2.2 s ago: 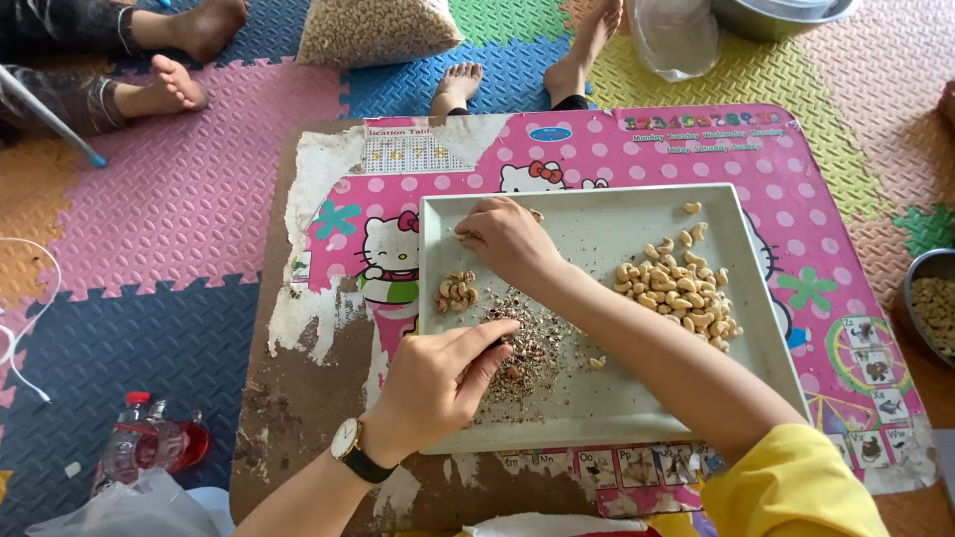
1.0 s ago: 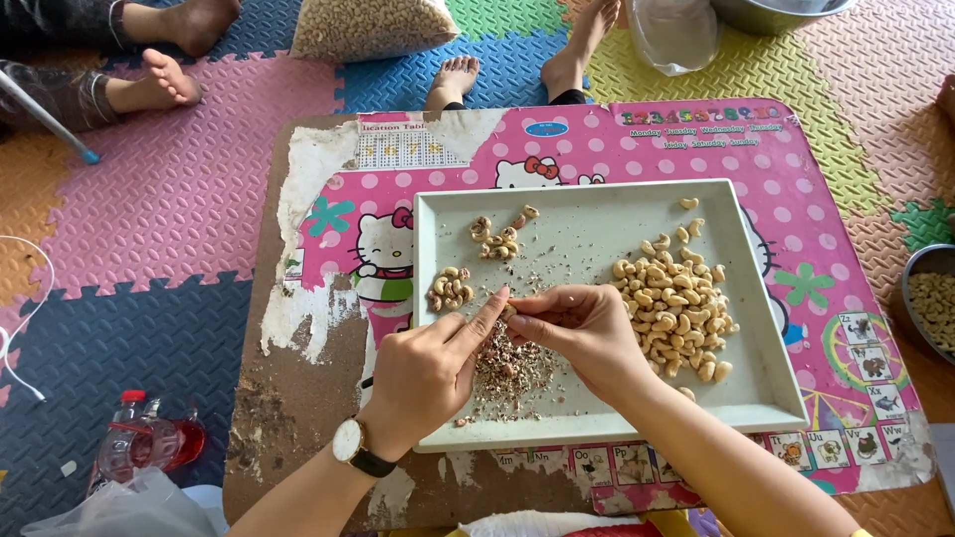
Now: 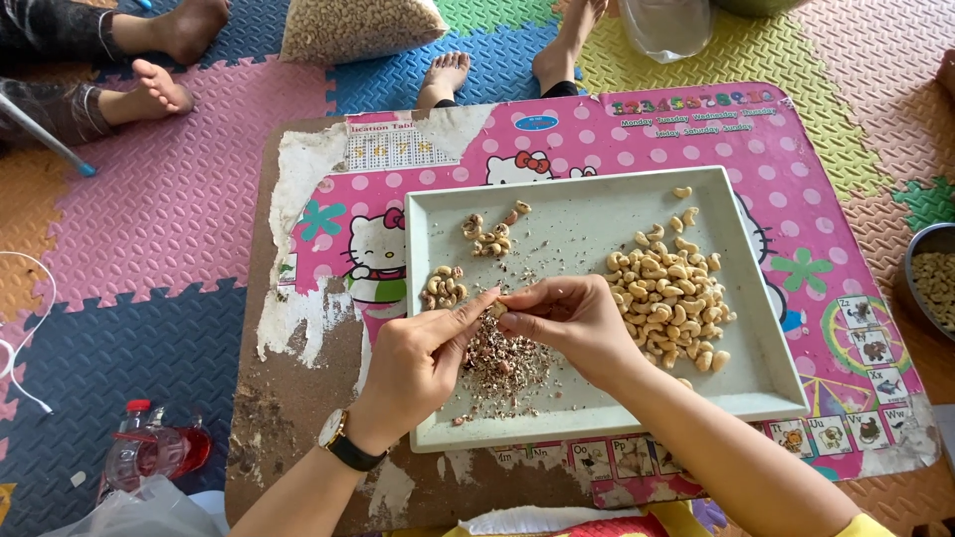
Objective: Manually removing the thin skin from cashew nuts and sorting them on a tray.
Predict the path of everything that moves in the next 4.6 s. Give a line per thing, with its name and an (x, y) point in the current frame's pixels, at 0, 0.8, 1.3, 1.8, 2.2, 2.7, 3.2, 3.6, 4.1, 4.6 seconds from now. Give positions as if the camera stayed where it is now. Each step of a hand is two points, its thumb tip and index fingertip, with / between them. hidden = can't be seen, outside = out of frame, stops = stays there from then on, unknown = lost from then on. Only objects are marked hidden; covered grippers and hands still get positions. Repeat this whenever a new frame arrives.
small black-handled peeling knife: (472, 324) (474, 323) (474, 323) (474, 324) (429, 342) (431, 343) (430, 341) (475, 319) (478, 325) (435, 343)
left hand: (463, 337)/(496, 288) (476, 325)/(503, 287) (475, 325)/(503, 290) (476, 327)/(503, 288) (471, 327)/(502, 293) (481, 326)/(505, 283) (469, 323)/(499, 286) (474, 320)/(502, 282) (486, 327)/(510, 280) (474, 326)/(503, 289)

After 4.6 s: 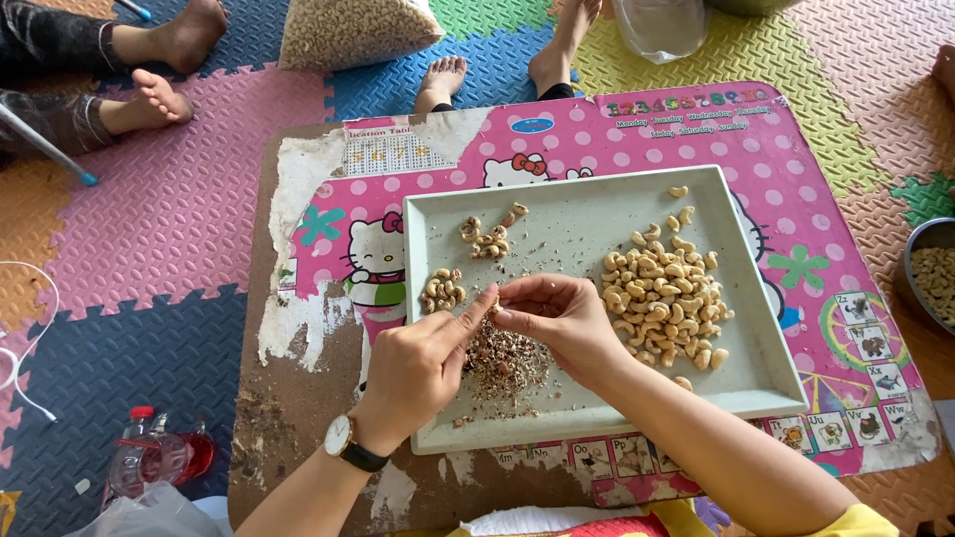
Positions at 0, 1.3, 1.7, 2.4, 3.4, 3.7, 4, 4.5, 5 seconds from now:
small black-handled peeling knife: (433, 343) (432, 342) (481, 323) hidden hidden hidden (432, 348) (435, 345) (456, 325)
left hand: (472, 326)/(500, 289) (470, 333)/(499, 305) (482, 326)/(507, 286) (460, 335)/(481, 292) (474, 346)/(496, 301) (478, 339)/(504, 292) (481, 329)/(501, 293) (475, 329)/(503, 295) (470, 320)/(500, 291)
right hand: (496, 319)/(501, 292) (498, 326)/(507, 296) (499, 321)/(502, 292) (504, 315)/(496, 290) (511, 309)/(492, 299) (522, 313)/(503, 301) (520, 306)/(506, 297) stops

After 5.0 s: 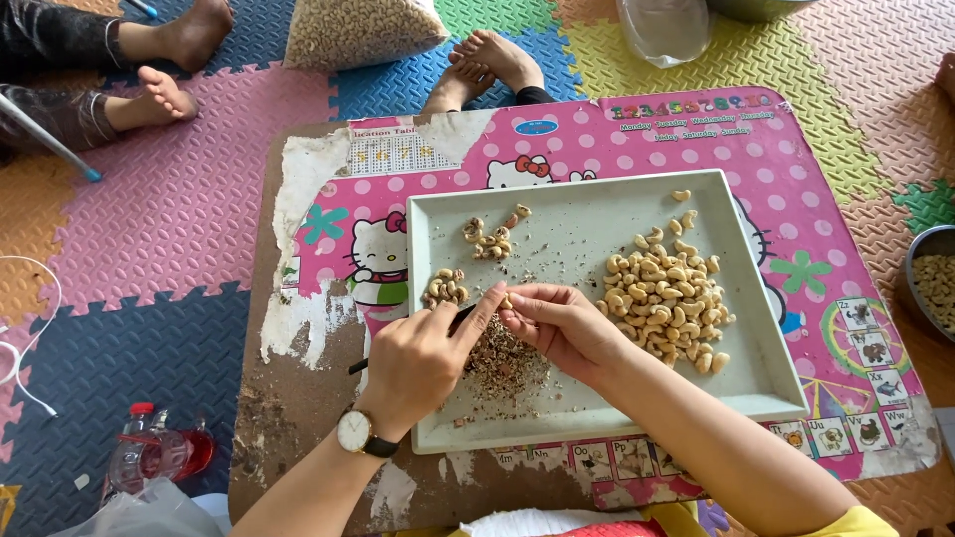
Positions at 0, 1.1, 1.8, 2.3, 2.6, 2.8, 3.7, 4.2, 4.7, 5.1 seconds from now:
small black-handled peeling knife: (455, 319) (457, 323) (457, 318) (482, 318) (453, 320) (460, 321) (479, 320) (448, 328) (485, 320) (458, 327)
left hand: (470, 314)/(500, 286) (474, 313)/(502, 278) (474, 312)/(502, 278) (473, 329)/(506, 276) (471, 318)/(499, 286) (480, 319)/(506, 283) (484, 324)/(509, 277) (481, 321)/(498, 295) (489, 325)/(513, 280) (482, 322)/(508, 282)

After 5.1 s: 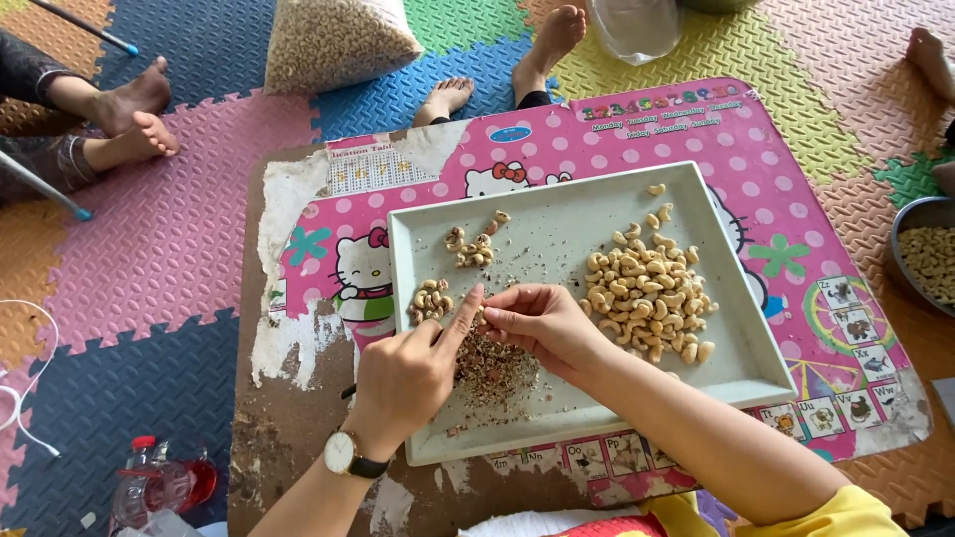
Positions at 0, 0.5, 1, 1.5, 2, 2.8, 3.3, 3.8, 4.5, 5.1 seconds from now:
small black-handled peeling knife: (436, 339) (459, 346) (464, 361) (438, 339) (455, 338) (424, 350) (464, 333) (422, 351) (467, 328) (464, 326)
cashew nut: hidden hidden hidden (434, 255) (484, 321) stops
left hand: (459, 331)/(481, 291) (459, 346)/(460, 338) (468, 366)/(465, 347) (445, 347)/(455, 313) (459, 351)/(469, 292) (450, 345)/(474, 287) (462, 346)/(478, 286) (451, 339)/(478, 287) (458, 343)/(487, 286) (465, 325)/(490, 289)
right hand: (492, 316)/(488, 307) (625, 278)/(618, 271) (464, 251)/(458, 244) (448, 266)/(433, 250) (500, 327)/(485, 309) (504, 322)/(493, 312) (506, 321)/(495, 311) (505, 323)/(494, 314) (504, 319)/(490, 313) (503, 313)/(487, 308)

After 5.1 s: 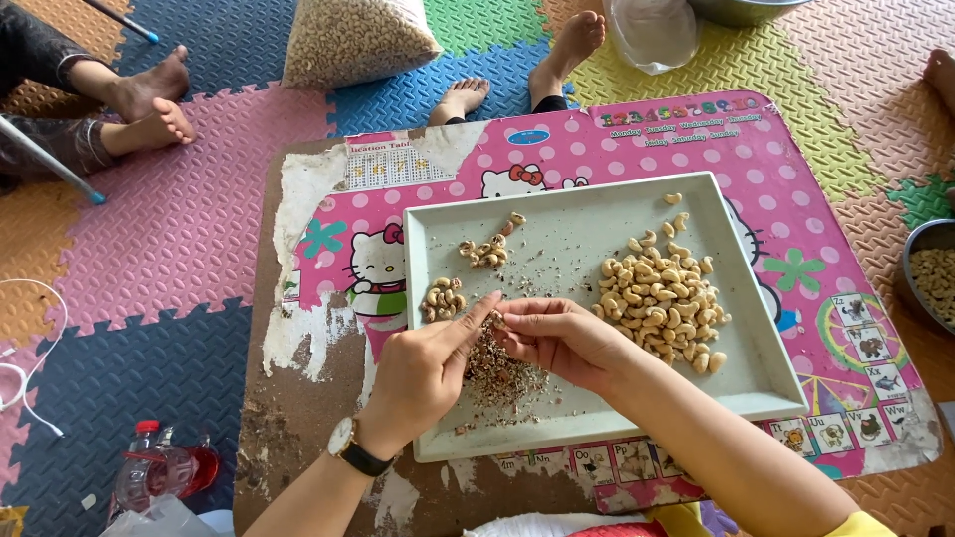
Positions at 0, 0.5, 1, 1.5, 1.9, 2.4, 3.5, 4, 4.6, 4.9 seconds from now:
small black-handled peeling knife: (476, 328) (479, 327) (482, 333) (437, 349) (479, 335) (480, 335) (487, 334) (452, 341) (481, 341) (481, 337)
left hand: (477, 327)/(504, 291) (477, 341)/(497, 292) (480, 345)/(501, 291) (462, 344)/(498, 293) (473, 352)/(503, 297) (470, 351)/(505, 302) (465, 354)/(506, 297) (463, 330)/(494, 294) (471, 352)/(505, 295) (481, 345)/(497, 288)

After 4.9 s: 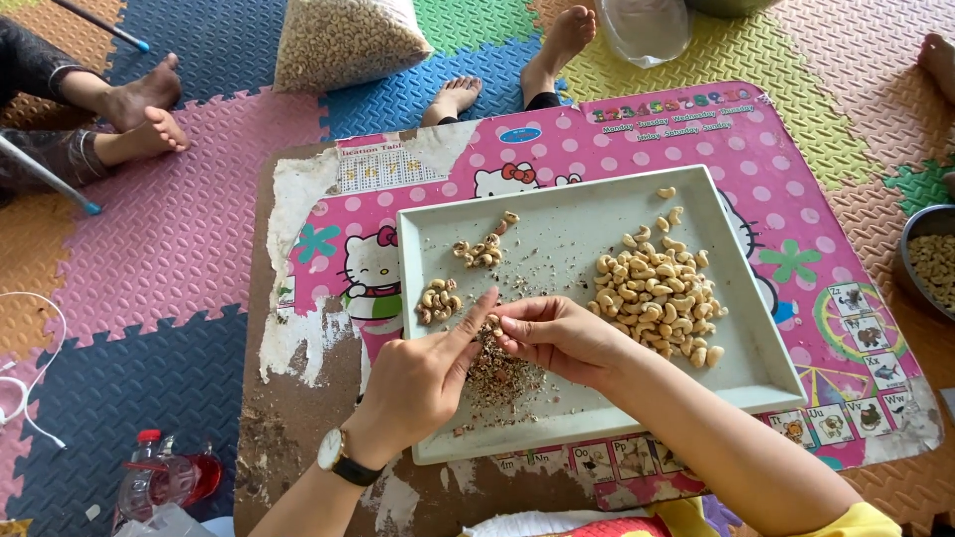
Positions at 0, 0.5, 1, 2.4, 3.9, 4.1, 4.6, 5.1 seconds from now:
small black-handled peeling knife: (475, 337) (476, 336) (444, 349) (477, 340) (477, 338) (476, 338) (441, 346) (476, 333)
left hand: (475, 345)/(489, 287) (474, 347)/(495, 293) (459, 341)/(497, 294) (480, 350)/(495, 287) (476, 352)/(496, 288) (471, 351)/(495, 289) (461, 327)/(482, 283) (472, 340)/(491, 285)

